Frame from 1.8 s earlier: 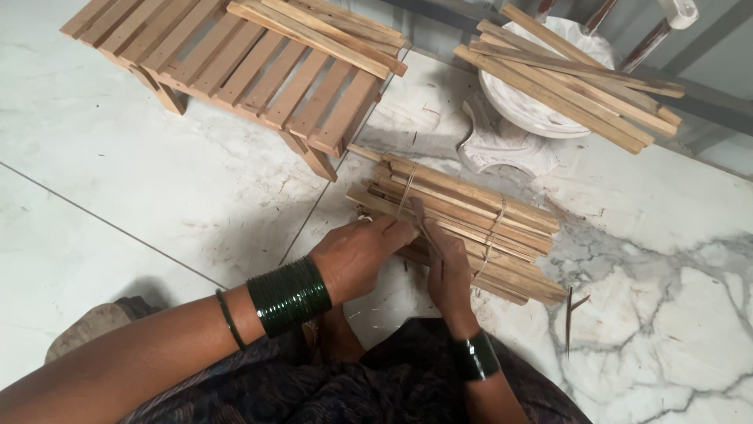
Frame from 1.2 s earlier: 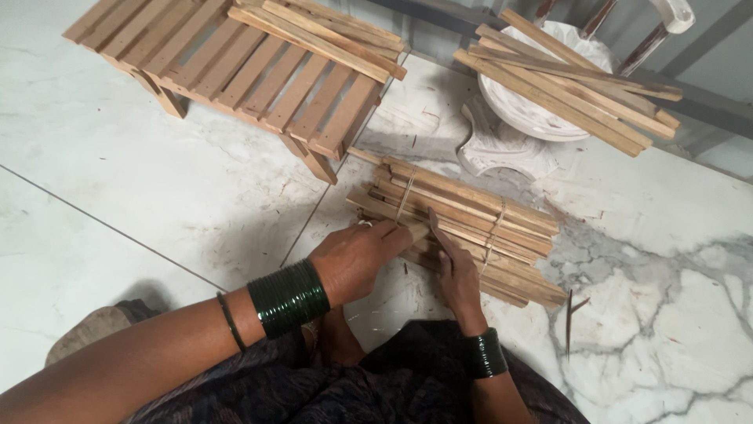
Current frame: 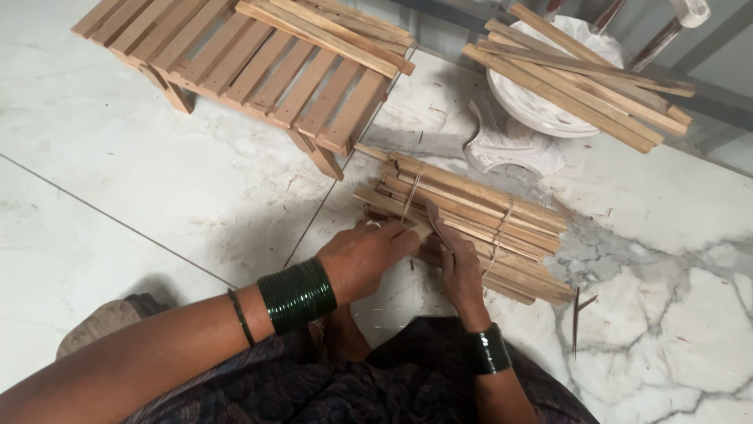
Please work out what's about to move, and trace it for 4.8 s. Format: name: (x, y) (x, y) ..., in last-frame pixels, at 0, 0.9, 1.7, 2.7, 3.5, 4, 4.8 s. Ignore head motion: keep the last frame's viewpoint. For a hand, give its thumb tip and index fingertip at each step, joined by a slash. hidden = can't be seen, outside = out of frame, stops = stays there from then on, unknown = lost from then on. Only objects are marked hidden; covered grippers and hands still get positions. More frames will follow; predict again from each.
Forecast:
left hand: (377, 260)/(411, 237) (389, 251)/(419, 216) (390, 263)/(410, 256) (391, 262)/(408, 258) (391, 269)/(409, 266) (394, 266)/(413, 254) (402, 258)/(409, 251)

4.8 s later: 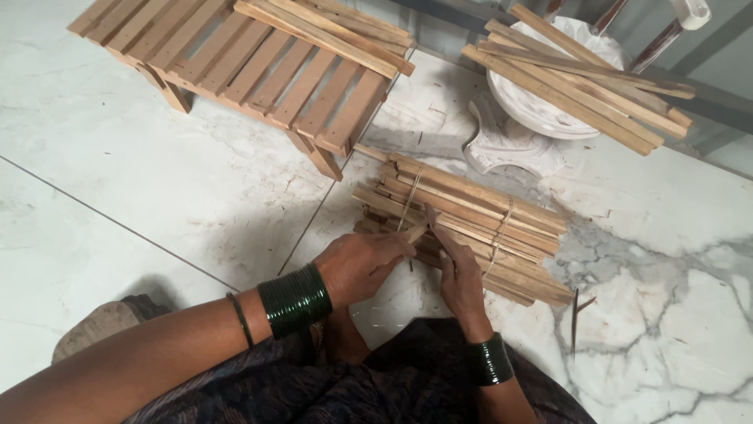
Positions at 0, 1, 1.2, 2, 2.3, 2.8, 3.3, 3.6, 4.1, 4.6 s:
brown sandpaper piece: (434, 225) (446, 227) (433, 228) (436, 224) (452, 224) (448, 226) (464, 224) (457, 224) (464, 225) (444, 232)
left hand: (402, 260)/(408, 253) (401, 268)/(414, 260) (383, 254)/(401, 244) (383, 254)/(399, 240) (381, 252)/(396, 237) (378, 246)/(392, 236) (384, 258)/(401, 246) (388, 249)/(393, 239) (383, 239)/(391, 212) (374, 257)/(393, 225)
right hand: (442, 252)/(438, 227) (453, 253)/(451, 230) (447, 255)/(441, 230) (453, 252)/(445, 228) (462, 251)/(453, 223) (462, 255)/(452, 227) (473, 250)/(468, 226) (467, 247)/(463, 227) (471, 247)/(466, 226) (465, 263)/(452, 239)

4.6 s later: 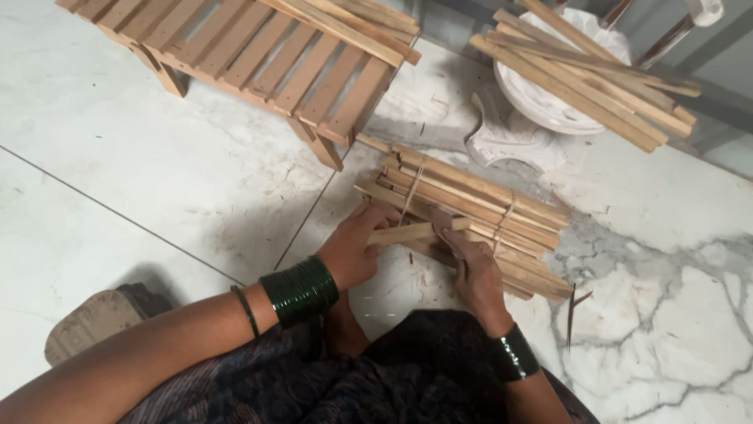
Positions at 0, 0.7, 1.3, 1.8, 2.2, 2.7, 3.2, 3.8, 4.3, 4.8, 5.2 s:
thin wooden slat: (413, 232) (419, 232) (424, 237) (421, 237) (427, 238) stops
brown sandpaper piece: (444, 225) (449, 223) (464, 221) (447, 225) (447, 223) (459, 224) (445, 225) (453, 225) (439, 228) (450, 222) (456, 223)
left hand: (375, 249)/(394, 217) (373, 258)/(411, 231) (367, 271)/(401, 268) (361, 268)/(411, 226) (405, 264)/(411, 248) (407, 257)/(416, 252) (399, 259)/(412, 250) stops

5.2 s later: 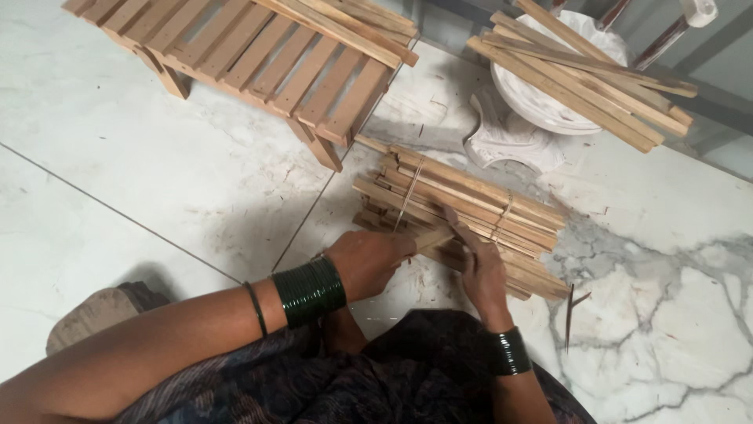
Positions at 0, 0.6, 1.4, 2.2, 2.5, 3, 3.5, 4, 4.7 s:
left hand: (398, 262)/(408, 254) (398, 263)/(403, 251) (396, 265)/(403, 254) (397, 255)/(408, 240) (399, 250)/(408, 233) (391, 254)/(407, 233) (396, 251)/(407, 216) (417, 256)/(421, 229) (409, 248)/(415, 222)
right hand: (466, 251)/(461, 226) (461, 254)/(453, 229) (467, 250)/(462, 228) (461, 251)/(455, 228) (457, 253)/(450, 230) (463, 252)/(455, 226) (457, 256)/(450, 232) (455, 254)/(449, 228) (450, 256)/(447, 232)

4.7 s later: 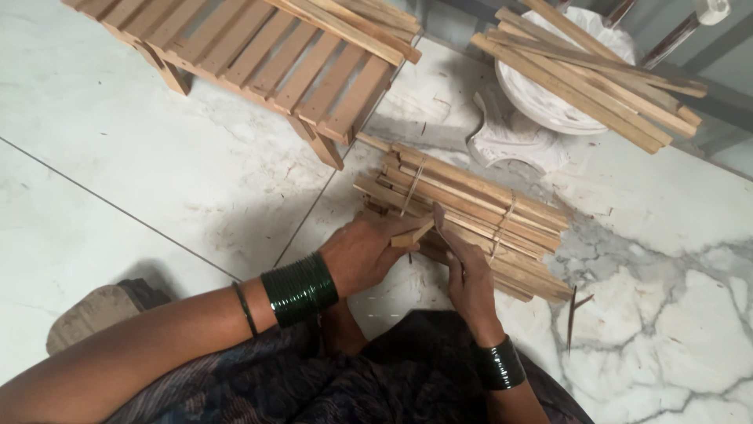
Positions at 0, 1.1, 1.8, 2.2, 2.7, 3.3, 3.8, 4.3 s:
thin wooden slat: (414, 236) (418, 240) (426, 250) (424, 248) (424, 247) (421, 250) (424, 238) (420, 242)
left hand: (410, 248)/(416, 222) (410, 253)/(433, 214) (409, 255)/(454, 212) (412, 256)/(443, 210) (415, 260)/(446, 207) (405, 263)/(438, 213) (402, 257)/(419, 229) (401, 255)/(423, 229)

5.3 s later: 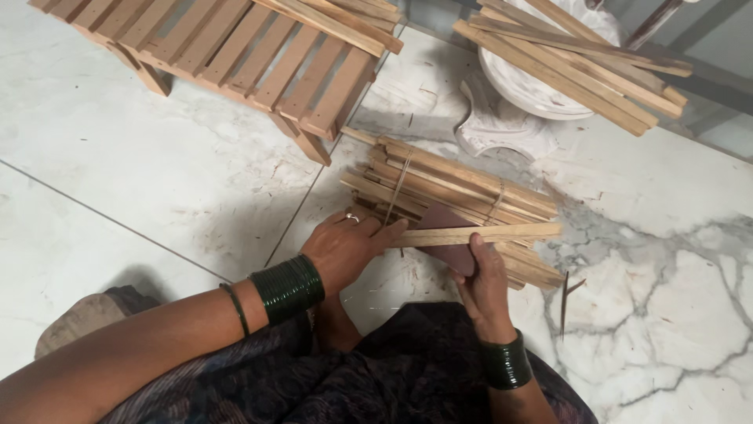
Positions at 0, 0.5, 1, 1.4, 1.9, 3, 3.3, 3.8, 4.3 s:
thin wooden slat: (461, 236) (397, 229) stops
brown sandpaper piece: (445, 233) (466, 240) (383, 235) (424, 222) (429, 217) (404, 221) (457, 211) (459, 211) (444, 210)
left hand: (374, 247)/(402, 219) (331, 273)/(354, 231) (338, 262)/(355, 240) (336, 265)/(360, 232) (337, 263)/(361, 230) (339, 260)/(364, 228) (338, 264)/(362, 231) (342, 261)/(358, 241) (344, 260)/(358, 240)
right hand: (481, 238)/(462, 239) (489, 242)/(482, 244) (399, 271)/(392, 250) (423, 245)/(415, 227) (424, 240)/(420, 224) (418, 255)/(408, 233) (453, 228)/(449, 209) (456, 228)/(451, 208) (445, 231)/(440, 209)

